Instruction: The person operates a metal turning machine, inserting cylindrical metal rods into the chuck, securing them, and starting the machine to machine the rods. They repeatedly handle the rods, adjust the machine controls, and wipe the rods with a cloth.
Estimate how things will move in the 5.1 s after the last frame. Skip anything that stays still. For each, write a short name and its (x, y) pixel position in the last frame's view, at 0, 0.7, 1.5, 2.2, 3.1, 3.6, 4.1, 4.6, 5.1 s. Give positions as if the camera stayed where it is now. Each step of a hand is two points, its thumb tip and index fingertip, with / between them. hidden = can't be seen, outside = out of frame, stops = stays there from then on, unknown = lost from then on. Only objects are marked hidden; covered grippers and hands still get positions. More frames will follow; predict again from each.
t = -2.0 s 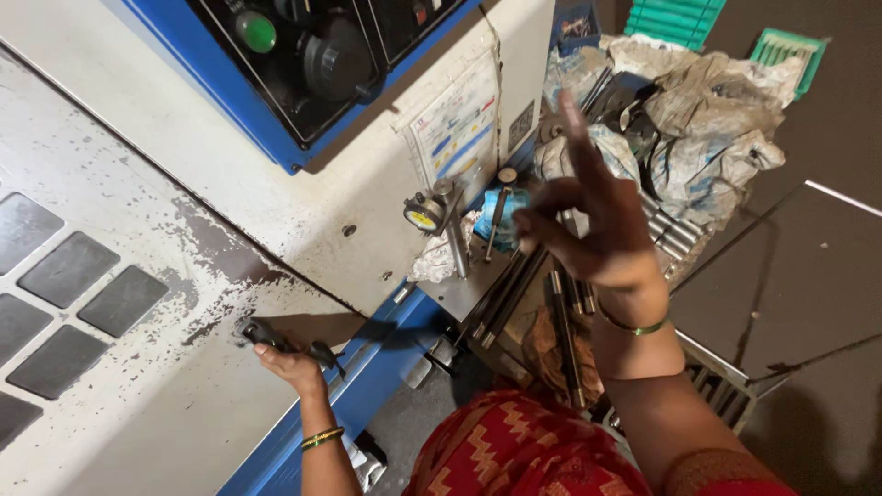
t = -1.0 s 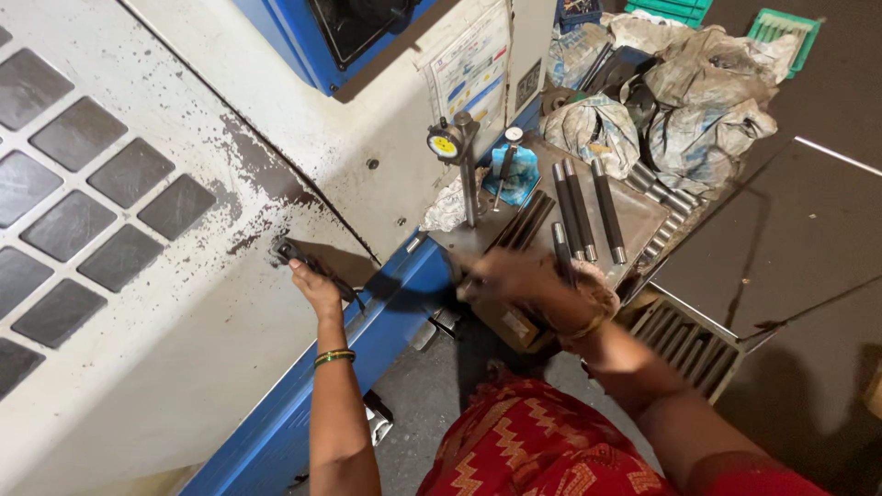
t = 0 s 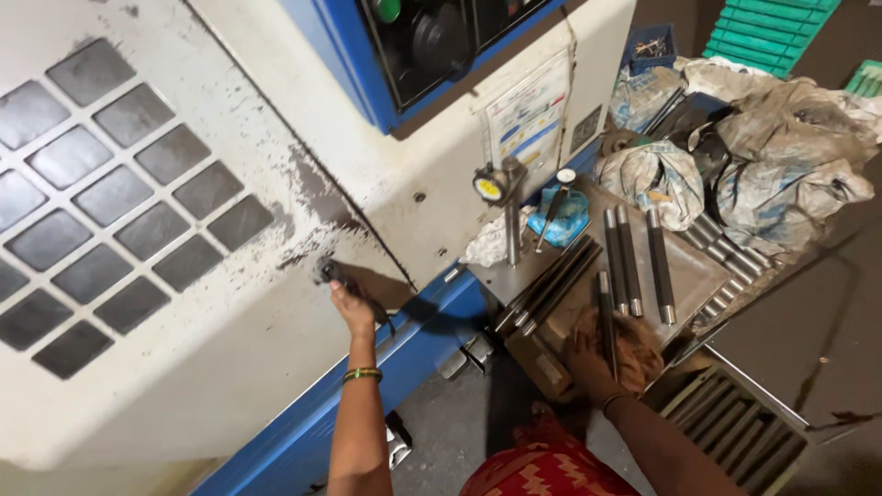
white sliding machine door with grid window: (152, 230) (156, 227) (52, 325) outside outside (86, 276) (156, 219) (153, 224) (154, 226)
left hand: (328, 276)/(353, 283) (325, 284)/(347, 286) (246, 369)/(277, 363) (195, 455)/(227, 439) (203, 420)/(237, 411) (290, 322)/(302, 324) (337, 276)/(357, 285) (336, 284)/(352, 287) (336, 287)/(355, 289)
right hand: (569, 390)/(569, 337) (564, 329)/(561, 327) (409, 315)/(405, 313) (249, 219)/(249, 215) (374, 318)/(370, 313) (411, 126)/(411, 57) (408, 87)/outside (406, 88)/outside (408, 81)/outside

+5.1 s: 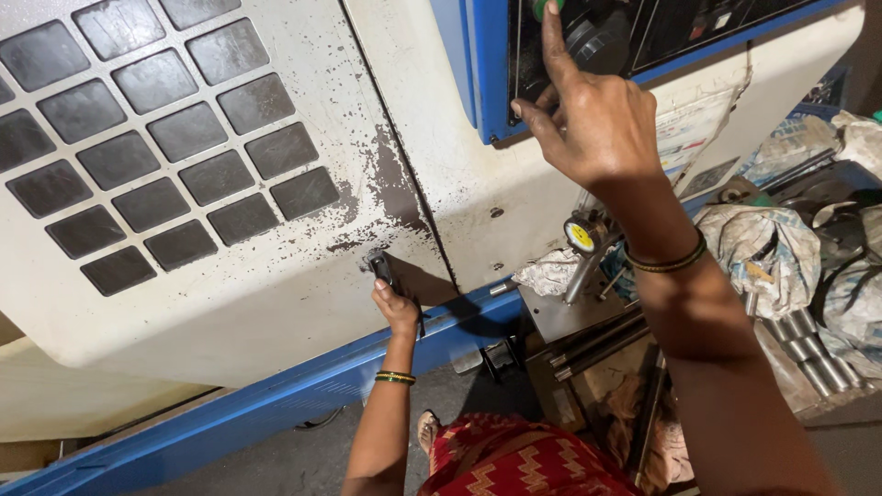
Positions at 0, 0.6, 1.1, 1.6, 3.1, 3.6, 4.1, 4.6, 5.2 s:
white sliding machine door with grid window: (216, 176) (217, 177) (215, 181) (219, 227) (225, 193) stops
white patterned wiping cloth: (549, 274) (549, 274) (549, 274) (549, 274) (647, 242) (572, 368) (468, 369) (359, 394) (247, 366)
left hand: (376, 278)/(394, 282) (378, 279)/(400, 286) (374, 278)/(393, 283) (353, 290)/(371, 283) (415, 348)/(409, 337) (532, 401)/(530, 354) (446, 353)/(457, 338) (332, 383)/(339, 368) (252, 405)/(284, 358)
right hand: (523, 109)/(553, 2) (528, 98)/(552, 7) (535, 85)/(546, 54) (729, 273)/(743, 245) (669, 255)/(662, 245) (600, 344)/(586, 308) (482, 413)/(470, 389) (373, 421)/(357, 397) (240, 429)/(247, 367)

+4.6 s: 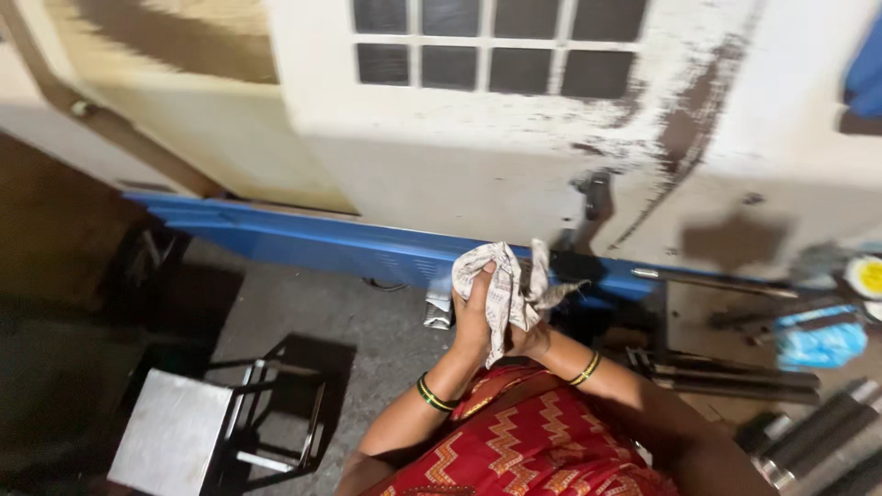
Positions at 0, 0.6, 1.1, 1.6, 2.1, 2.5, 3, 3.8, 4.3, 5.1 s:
white patterned wiping cloth: (502, 289) (410, 206) (422, 254) (497, 271) (496, 274) (472, 290) (559, 307) (736, 409) (740, 437) (736, 434)
left hand: (488, 268)/(494, 257) (410, 245)/(445, 221) (447, 305)/(493, 281) (467, 326)/(516, 290) (480, 270)/(486, 244) (458, 289)/(463, 265) (531, 350)/(548, 293) (546, 202)/(547, 198) (542, 180)/(550, 203) (560, 189)/(568, 214)
right hand: (485, 317)/(486, 290) (408, 260)/(423, 211) (457, 260)/(453, 246) (528, 278)/(514, 263) (467, 315)/(471, 288) (472, 315)/(462, 307) (538, 312)/(526, 298) (705, 384)/(721, 370) (691, 432)/(711, 418) (687, 421)/(707, 416)

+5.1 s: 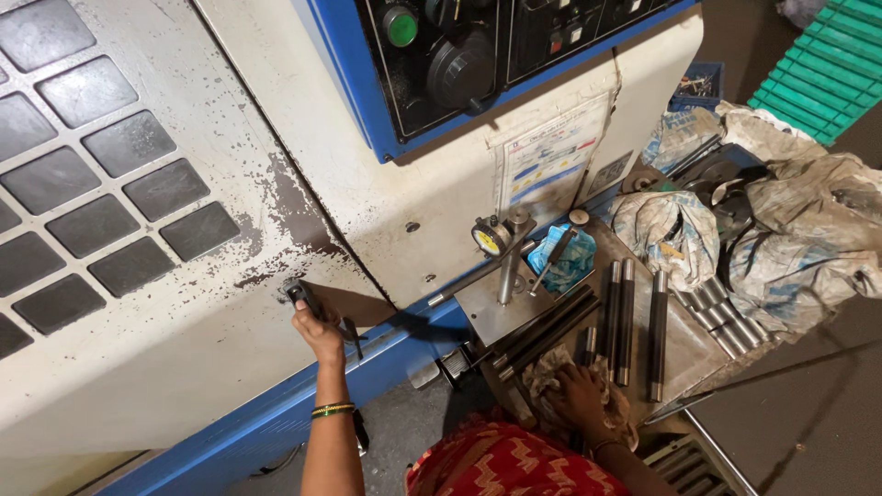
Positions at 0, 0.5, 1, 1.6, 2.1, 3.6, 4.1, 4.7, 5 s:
right hand: (543, 388)/(552, 371) (544, 391)/(552, 371) (544, 392)/(558, 371) (545, 395)/(556, 375) (546, 390)/(554, 372) (546, 391)/(555, 371) (548, 389)/(554, 373) (548, 388)/(552, 368) (562, 370)/(566, 356)

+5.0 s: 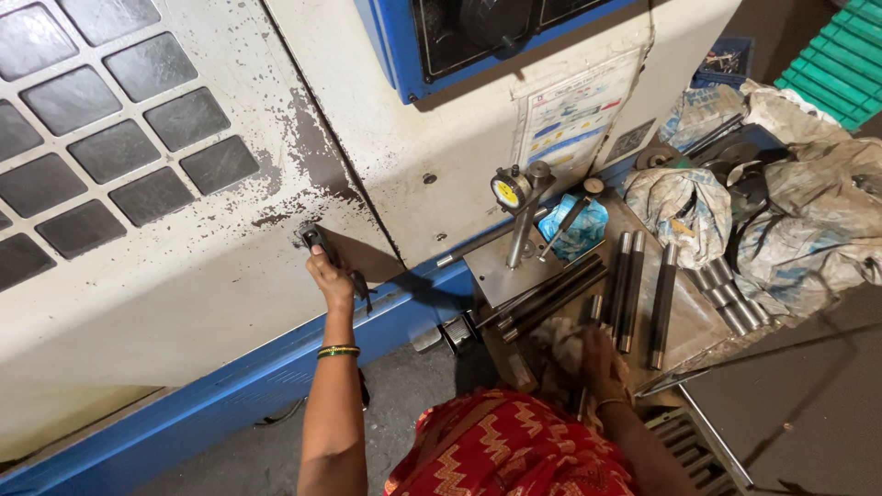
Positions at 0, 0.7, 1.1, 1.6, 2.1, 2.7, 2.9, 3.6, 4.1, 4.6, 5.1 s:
white patterned wiping cloth: (565, 347) (417, 356) (391, 355) (310, 405) (303, 431) (283, 430) (274, 437) (267, 391) (412, 346) (563, 371) (566, 368)
left hand: (310, 244)/(333, 254) (406, 308)/(411, 288) (383, 352)/(403, 330) (323, 377)/(333, 361) (310, 396)/(308, 388) (241, 408)/(242, 383) (284, 428)/(302, 387) (297, 395)/(289, 364) (356, 408)/(406, 370) (291, 328)/(307, 325) (300, 288)/(297, 273)
right hand: (566, 332)/(571, 319) (437, 351)/(432, 332) (390, 350)/(375, 336) (323, 424)/(330, 392) (333, 404)/(323, 414) (313, 404)/(306, 395) (280, 410)/(270, 383) (294, 422)/(301, 378) (444, 336)/(440, 330) (532, 379)/(561, 348) (606, 330)/(618, 333)

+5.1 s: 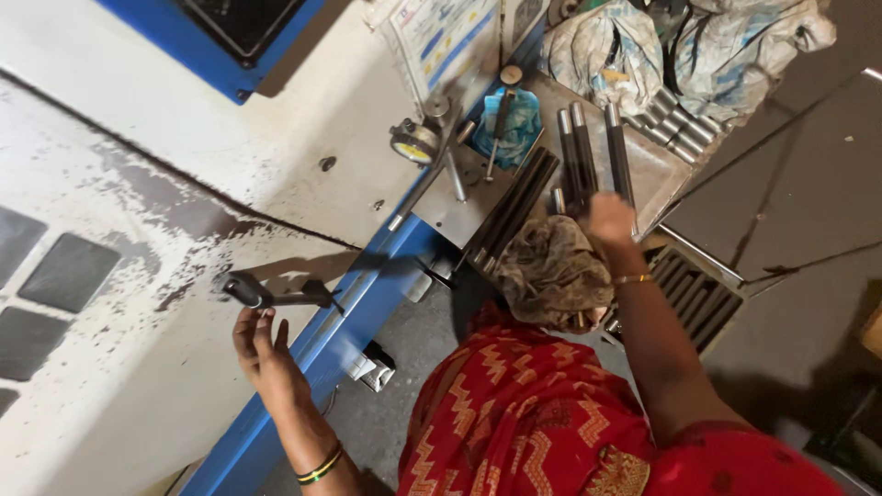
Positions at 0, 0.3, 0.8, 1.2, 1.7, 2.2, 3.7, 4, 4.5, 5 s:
white patterned wiping cloth: (551, 270) (551, 270) (551, 270) (551, 270) (551, 270) (547, 260) outside outside (262, 473) outside
dark metal rod with shiny ends: (558, 203) (558, 203) (562, 204) (591, 186) (540, 224) (344, 345) outside outside outside outside
left hand: (262, 322)/(251, 308) (273, 339)/(254, 326) (381, 350)/(385, 342) (422, 317)/(425, 310) (510, 297)/(479, 243) (371, 343)/(375, 355) (349, 471)/(357, 462) (314, 474)/(304, 476) (312, 492)/outside outside
right hand: (576, 212)/(588, 208) (588, 187)/(604, 172) (554, 215)/(570, 214) (578, 185)/(588, 181) (552, 234)/(553, 201) (517, 285)/(510, 213) (241, 453)/(213, 415) (211, 446)/(196, 430) (267, 444)/(265, 423) (304, 479)/(278, 457)

